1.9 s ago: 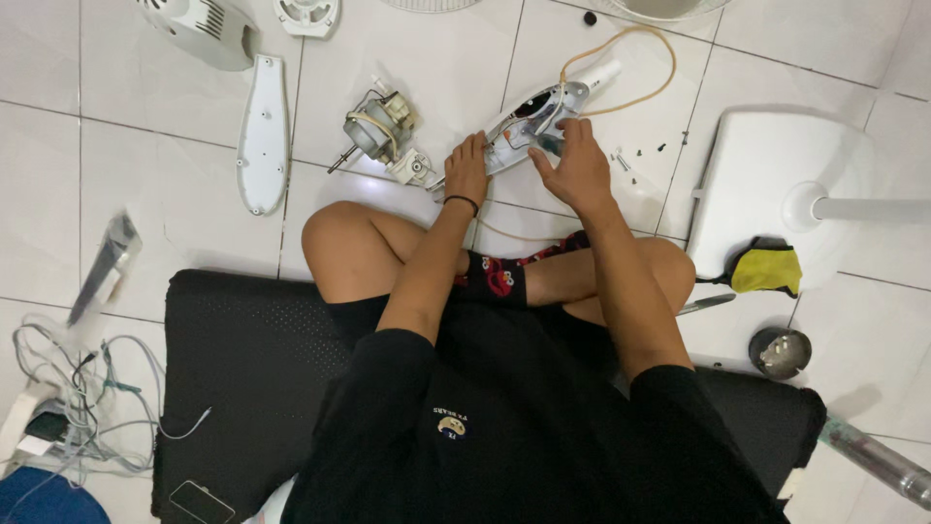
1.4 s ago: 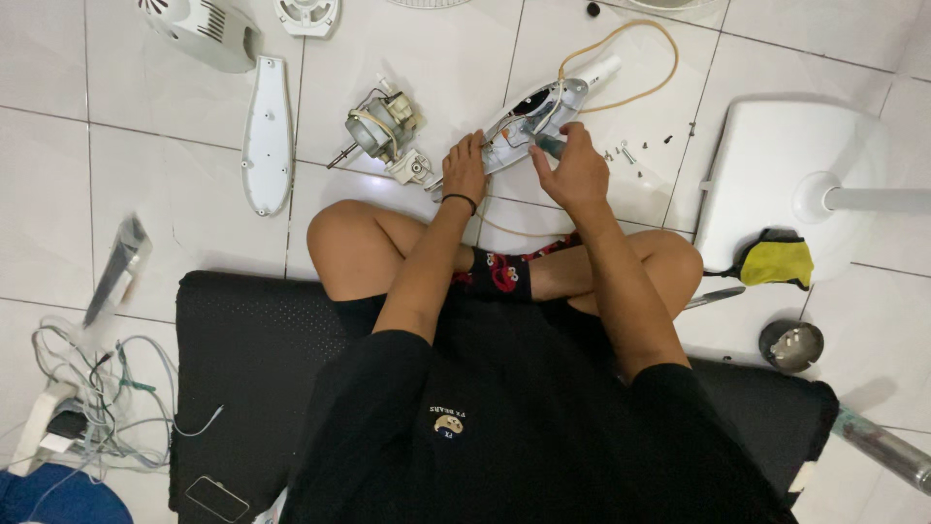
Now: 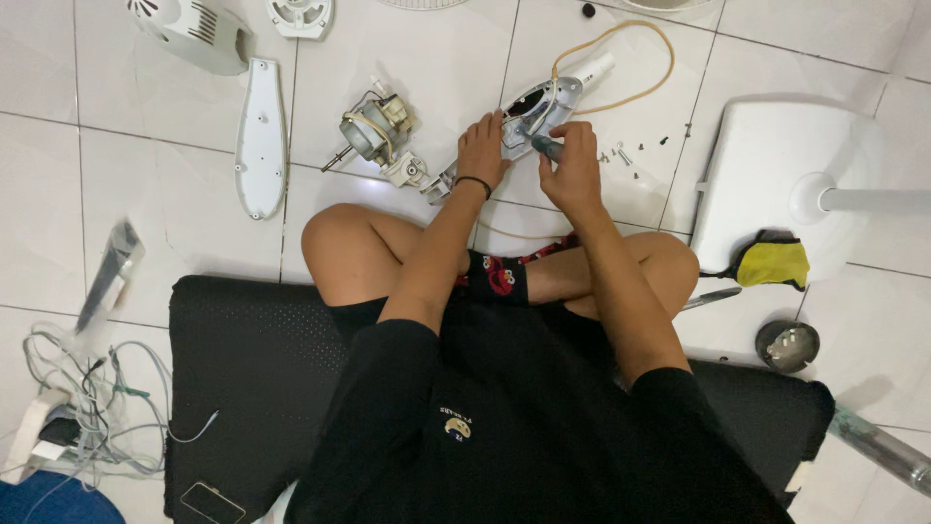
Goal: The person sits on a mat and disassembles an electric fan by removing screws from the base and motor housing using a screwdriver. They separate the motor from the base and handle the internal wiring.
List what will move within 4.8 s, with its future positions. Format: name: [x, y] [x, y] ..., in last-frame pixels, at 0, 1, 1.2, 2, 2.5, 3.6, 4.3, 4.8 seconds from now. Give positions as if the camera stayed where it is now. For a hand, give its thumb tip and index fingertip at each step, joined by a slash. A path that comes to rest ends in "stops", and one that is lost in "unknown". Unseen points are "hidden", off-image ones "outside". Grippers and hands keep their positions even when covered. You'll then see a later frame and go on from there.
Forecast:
green-handled screwdriver: [544, 146] [552, 146] [566, 157] [657, 168] [698, 147] [652, 157] [592, 153] [588, 154]
small screw: hidden hidden hidden [535, 133] [596, 159] stops
left hand: [509, 165]/[497, 110] [506, 166]/[492, 109] [514, 167]/[497, 118] [538, 137]/[539, 133] [594, 164]/[593, 163] [516, 180]/[489, 122] [530, 178]/[496, 122] [527, 178]/[496, 123]
right hand: [542, 153]/[557, 132] [562, 149]/[576, 144] [593, 158]/[603, 159] [701, 185]/[694, 190] [731, 167]/[723, 175] [659, 185]/[679, 178] [593, 172]/[617, 168] [586, 170]/[610, 166]

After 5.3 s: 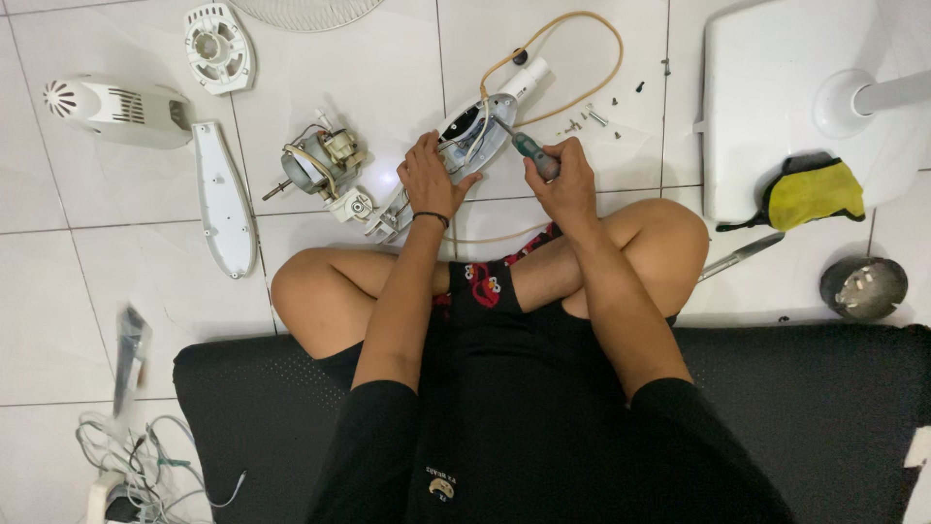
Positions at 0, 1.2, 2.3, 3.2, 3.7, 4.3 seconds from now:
green-handled screwdriver: [522, 143] [516, 131] stops
right hand: [528, 162]/[551, 152] [514, 146]/[544, 146] [512, 144]/[514, 127] [515, 128]/[540, 126] [514, 136]/[540, 129] [513, 142]/[522, 117]

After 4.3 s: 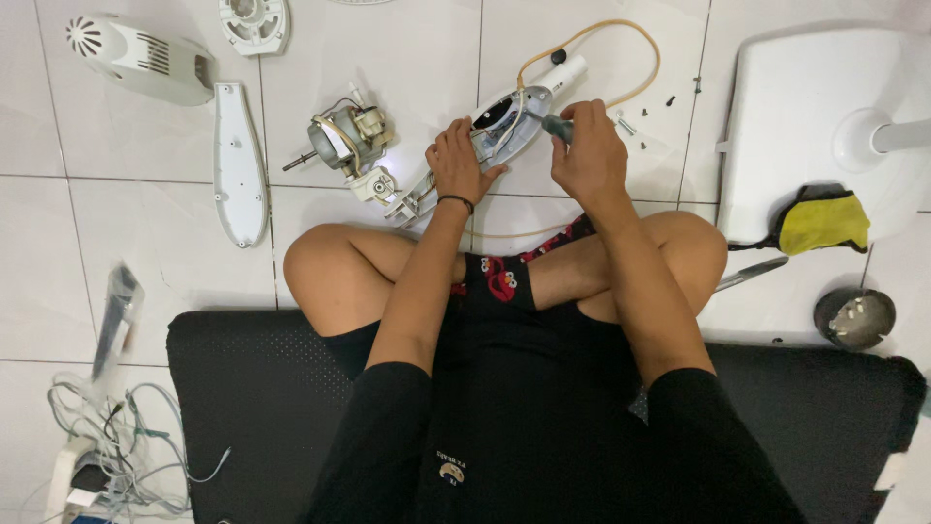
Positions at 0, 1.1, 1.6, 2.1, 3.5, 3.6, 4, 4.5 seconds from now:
green-handled screwdriver: [550, 124] [552, 129] [549, 127] [549, 123] [662, 171] [657, 170] [662, 171] [708, 133]
small screw: hidden hidden hidden hidden [586, 138] [579, 147] [580, 160] [585, 137]
left hand: [506, 170]/[465, 117] [507, 172]/[466, 118] [506, 172]/[465, 118] [506, 171]/[464, 118] [541, 170]/[511, 117] [569, 177]/[559, 136] [597, 167]/[598, 159] [596, 146]/[595, 140]
right hand: [552, 137]/[565, 112] [557, 142]/[567, 126] [550, 125]/[572, 121] [552, 132]/[562, 115] [720, 169]/[717, 176] [716, 164]/[713, 172] [721, 155]/[719, 161] [766, 139]/[755, 147]

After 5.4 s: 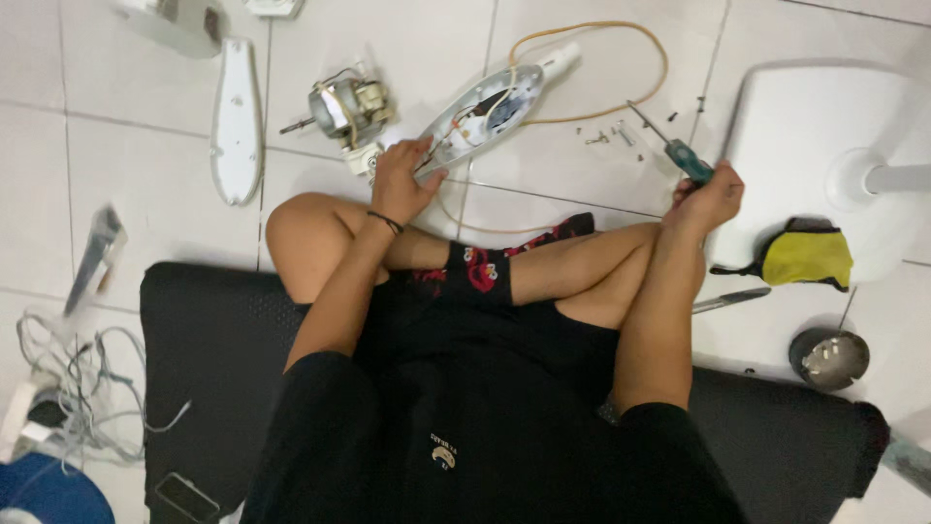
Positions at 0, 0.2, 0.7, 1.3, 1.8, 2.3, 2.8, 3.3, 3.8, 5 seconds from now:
green-handled screwdriver: [676, 151] [665, 159] [653, 171] [649, 166] [650, 168] [646, 169] [632, 171] [635, 171] [505, 190] [500, 186]
white fan control housing: [484, 114] [479, 116] [493, 127] [503, 131] [503, 126] [501, 127] [501, 126] [503, 121] [483, 116] [494, 116]
yellowish power cord: [665, 61] [665, 61] [665, 61] [665, 61] [665, 61] [665, 61] [665, 61] [665, 61] [665, 61] [643, 72]
metal fan motor: [349, 108] [349, 105] [354, 101] [347, 106] [348, 105] [345, 107] [343, 106] [343, 106] [327, 97] [322, 99]
left hand: [443, 172]/[431, 139] [409, 182]/[379, 130] [390, 180]/[401, 153] [411, 194]/[398, 158] [412, 195]/[400, 159] [412, 193]/[400, 157] [412, 192]/[400, 155] [413, 190]/[401, 154] [325, 160]/[328, 121] [397, 186]/[395, 152]
right hand: [729, 163]/[720, 166] [716, 170]/[711, 173] [711, 181]/[702, 188] [708, 170]/[701, 174] [708, 173]/[702, 179] [705, 171]/[699, 175] [693, 164]/[690, 173] [694, 163]/[690, 170] [535, 163]/[540, 170] [534, 86]/[526, 69]

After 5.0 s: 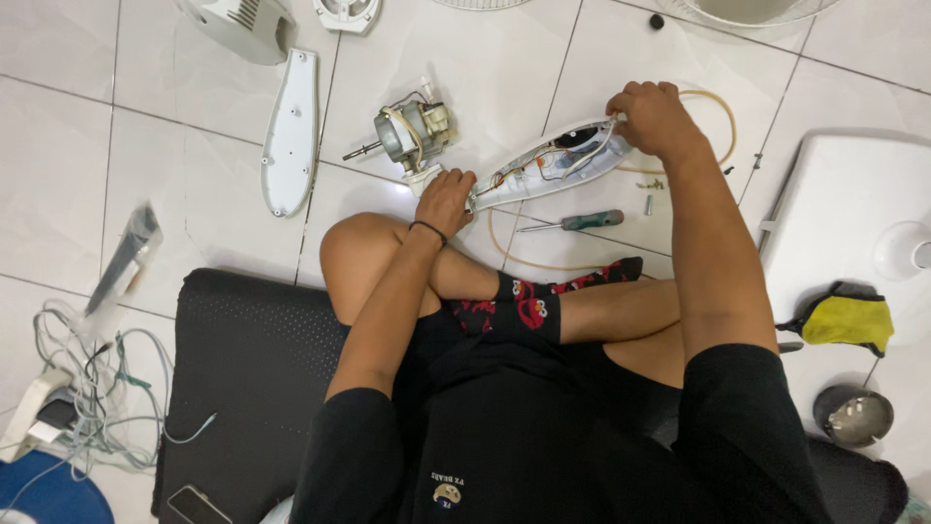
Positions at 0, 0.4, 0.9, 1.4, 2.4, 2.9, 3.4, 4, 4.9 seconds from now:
grey push-button switch block: hidden hidden hidden hidden hidden [565, 159] [540, 194] [546, 242] [563, 237]
left hand: [467, 217]/[472, 184] [467, 216]/[473, 184] [469, 218]/[473, 183] [470, 215]/[476, 180] [471, 213]/[476, 180] [471, 213]/[477, 179] [485, 216]/[483, 167] [531, 235]/[537, 219] [545, 229]/[550, 209]
right hand: [620, 132]/[613, 114] [622, 142]/[619, 127] [617, 125]/[620, 112] [590, 142]/[597, 144] [594, 156]/[593, 158] [578, 165]/[579, 147] [555, 192]/[552, 187] [579, 248]/[579, 243] [609, 212]/[614, 208]

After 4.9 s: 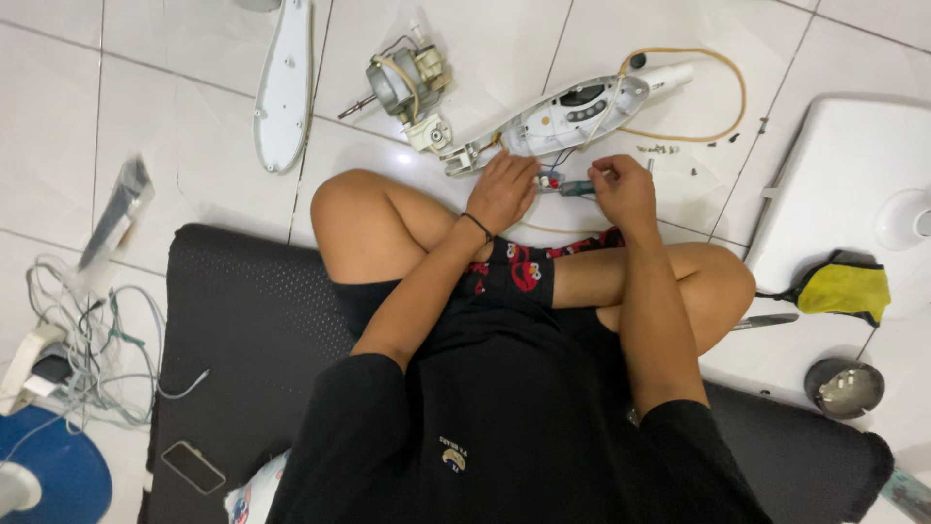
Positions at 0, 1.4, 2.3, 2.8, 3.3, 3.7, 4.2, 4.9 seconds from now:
white fan control housing: [570, 118] [544, 129] [556, 130] [540, 168] [540, 168] [540, 168] [540, 168] [528, 133]
yellowish power cord: [743, 92] [725, 96] [744, 79] [690, 211] [515, 292] [479, 221] [425, 125] [227, 184]
grey push-button switch block: [544, 182] [553, 176] [553, 176] [534, 219] [488, 241] [454, 258] [423, 230] [386, 211]
left hand: [531, 186]/[537, 166] [569, 101]/[572, 98] [554, 133]/[556, 95] [465, 237]/[448, 176] [466, 283]/[472, 242] [399, 210]/[420, 195] [375, 198]/[393, 172] [317, 191]/[343, 196]
right hand: [596, 170]/[601, 166] [604, 102]/[602, 91] [663, 135]/[676, 129] [578, 226]/[575, 229] [438, 328]/[418, 308] [555, 265]/[558, 249] [490, 231]/[493, 205] [555, 168]/[523, 101]

